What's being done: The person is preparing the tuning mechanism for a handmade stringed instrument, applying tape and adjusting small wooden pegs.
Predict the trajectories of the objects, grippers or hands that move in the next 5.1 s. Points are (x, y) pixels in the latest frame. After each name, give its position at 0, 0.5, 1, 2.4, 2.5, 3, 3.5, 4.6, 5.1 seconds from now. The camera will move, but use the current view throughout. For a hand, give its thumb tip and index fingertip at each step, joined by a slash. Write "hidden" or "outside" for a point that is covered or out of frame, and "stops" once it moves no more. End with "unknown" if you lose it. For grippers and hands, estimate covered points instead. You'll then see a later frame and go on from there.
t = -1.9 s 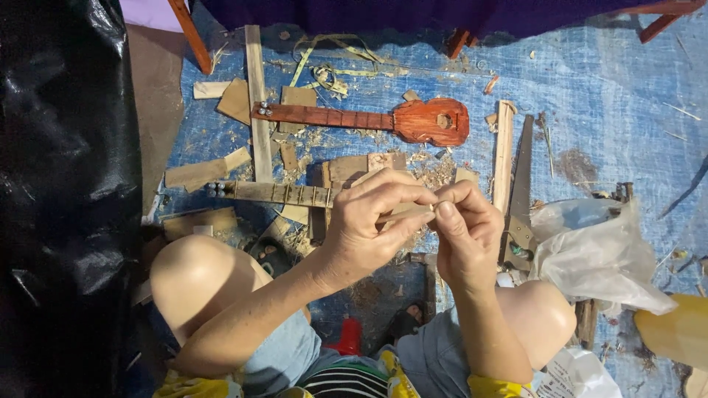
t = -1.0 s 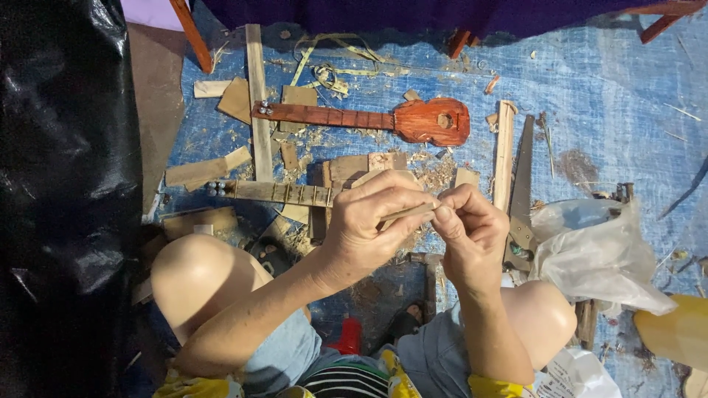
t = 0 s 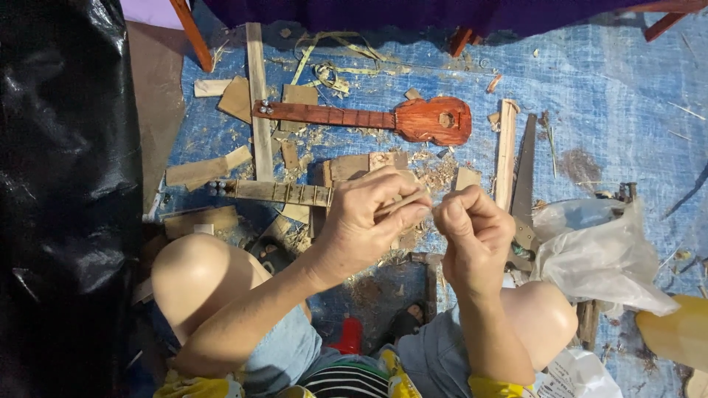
thin wooden stick: (402, 202) (412, 208) (405, 205) (381, 172) (380, 172) (356, 151) (384, 202) (405, 199) (416, 219)
left hand: (424, 204)/(425, 203) (422, 200)/(425, 208) (424, 208)/(420, 214) (381, 163)/(393, 169) (381, 164)/(391, 171) (373, 156)/(379, 160) (414, 215)/(414, 218) (402, 204)/(417, 195) (415, 221)/(436, 214)
right hand: (448, 199)/(440, 221) (447, 201)/(438, 220) (433, 226)/(425, 246) (454, 208)/(444, 224) (450, 212)/(444, 228) (467, 175)/(460, 192) (479, 183)/(450, 161) (481, 189)/(480, 190) (467, 179)/(466, 192)

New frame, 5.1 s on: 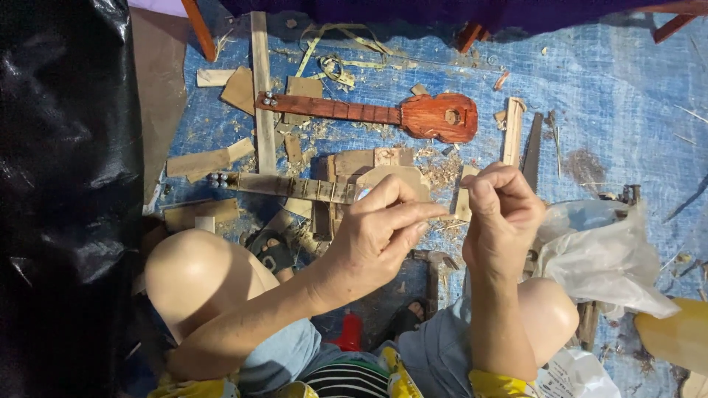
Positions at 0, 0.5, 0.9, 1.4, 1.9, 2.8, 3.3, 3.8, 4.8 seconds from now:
thin wooden stick: (426, 219) (423, 223) (414, 202) (395, 191) (392, 188) (394, 182) (395, 183) (395, 175) (412, 183)
left hand: (425, 221)/(447, 214) (424, 223)/(443, 218) (414, 206)/(425, 206) (397, 189)/(406, 197) (392, 195)/(401, 190) (398, 183)/(407, 170) (400, 185)/(407, 175) (399, 175)/(410, 169) (411, 189)/(424, 177)
right hand: (478, 179)/(476, 192) (465, 169)/(464, 182) (459, 170)/(460, 184) (489, 147)/(493, 167) (475, 140)/(475, 151) (459, 173)/(443, 127) (412, 190)/(420, 198) (430, 183)/(437, 195) (437, 192)/(441, 140)

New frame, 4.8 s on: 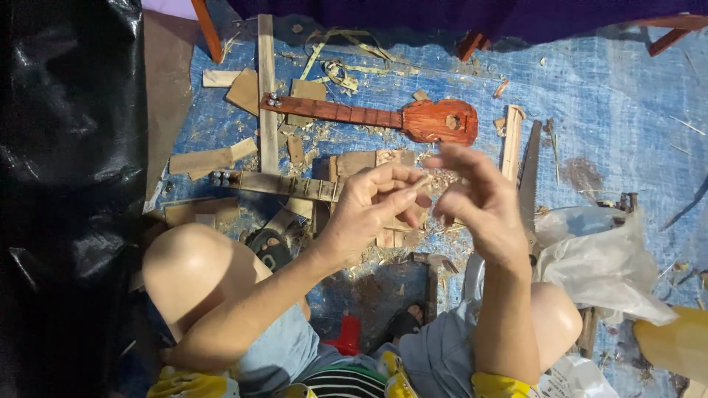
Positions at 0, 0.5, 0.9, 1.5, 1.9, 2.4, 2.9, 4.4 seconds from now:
thin wooden stick: (414, 186) (401, 178) (412, 189) (412, 193) (407, 198) (405, 193) hidden (399, 164)
left hand: (413, 192)/(425, 180) (404, 182)/(412, 173) (406, 195)/(420, 187) (413, 201)/(416, 191) (402, 211)/(418, 190) (389, 198)/(413, 200) (400, 177)/(416, 168) (388, 174)/(405, 152)
right hand: (438, 194)/(441, 145) (438, 188)/(446, 201) (426, 176)/(455, 129) (417, 186)/(419, 188) (429, 192)/(425, 189) (422, 189)/(420, 197) (430, 178)/(430, 180) (425, 177)/(421, 166)

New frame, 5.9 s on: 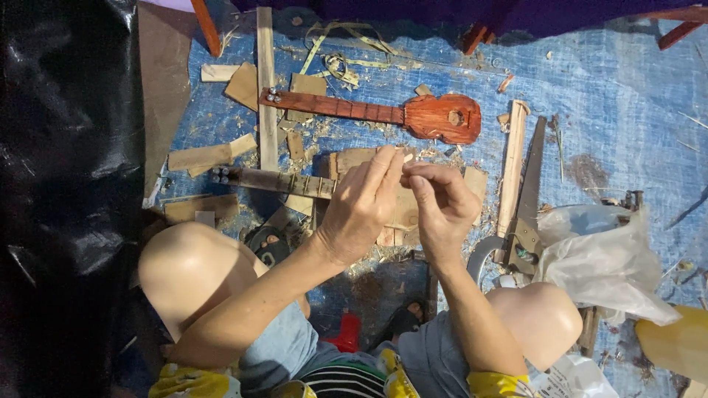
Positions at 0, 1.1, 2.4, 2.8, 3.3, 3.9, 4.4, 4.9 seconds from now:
thin wooden stick: (403, 161) (401, 171) hidden (387, 155) (378, 154) (369, 159) (384, 173) (391, 173)
clear nylon string: hidden hidden hidden (399, 166) (398, 161) (402, 160) (412, 157) hidden
left hand: (389, 167)/(401, 149) (401, 179)/(410, 154) (395, 170)/(398, 172) (381, 158)/(381, 162) (372, 156)/(376, 158) (353, 136)/(362, 139) (361, 142)/(363, 143) (376, 157)/(379, 156)
right hand: (413, 175)/(411, 175) (412, 169)/(407, 169) (403, 171)/(401, 175) (404, 171)/(412, 172) (408, 169)/(413, 173) (412, 173)/(418, 179) (445, 158)/(443, 166) (451, 154)/(448, 165)

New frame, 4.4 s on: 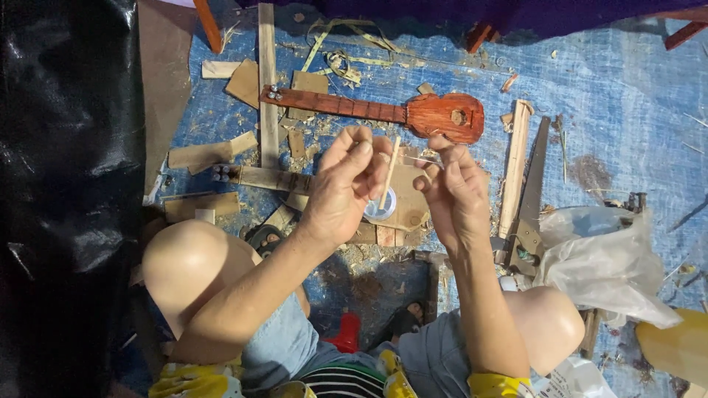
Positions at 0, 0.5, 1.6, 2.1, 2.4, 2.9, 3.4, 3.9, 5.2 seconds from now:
thin wooden stick: (389, 174) (396, 173) hidden (404, 211) (402, 214) (422, 213) (425, 220) (411, 225) (403, 204)
clear nylon string: (417, 158) hidden hidden hidden hidden hidden hidden hidden (422, 182)
left hand: (366, 143)/(368, 143) (381, 157)/(384, 157) (424, 209)/(418, 198) (399, 194)/(405, 192) (399, 197)/(402, 195) (408, 188)/(413, 192) (410, 193)/(414, 197) (420, 195)/(419, 199) (400, 191)/(406, 180)
right hand: (451, 159)/(448, 167) (457, 156)/(454, 166) (458, 154)/(456, 162) (450, 156)/(449, 167) (448, 159)/(448, 168) (451, 154)/(451, 163) (455, 153)/(455, 163) (453, 154)/(453, 165) (471, 165)/(468, 175)

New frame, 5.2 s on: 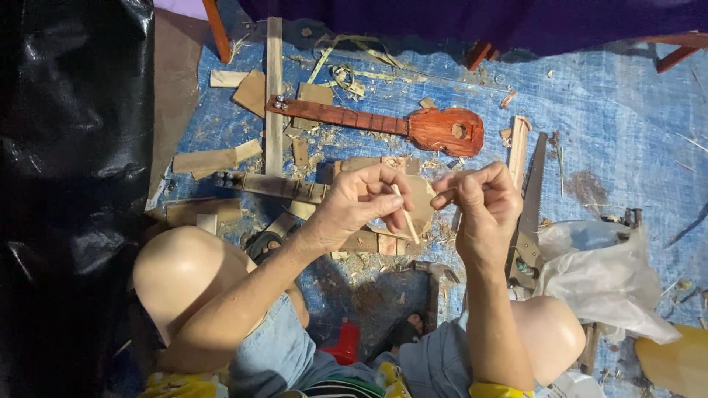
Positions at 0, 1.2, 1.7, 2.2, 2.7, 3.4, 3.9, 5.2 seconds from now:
thin wooden stick: (405, 213) (393, 201) (366, 181) (432, 184) (493, 186) (440, 190) (423, 204) (432, 200)
clear nylon string: (424, 192) (421, 174) (414, 167) (430, 173) (445, 180) (389, 179) (362, 187) (350, 188)
left hand: (403, 200)/(408, 190) (393, 189)/(397, 174) (371, 163)/(372, 157) (417, 181)/(419, 183) (401, 181)/(407, 179) (341, 173)/(342, 173) (313, 179)/(314, 178) (284, 177)/(281, 176)
right hand: (471, 177)/(468, 186) (451, 174)/(447, 175) (448, 170)/(448, 156) (405, 187)/(417, 171) (495, 177)/(490, 170) (441, 189)/(443, 190) (418, 201)/(425, 200) (430, 195)/(441, 189)

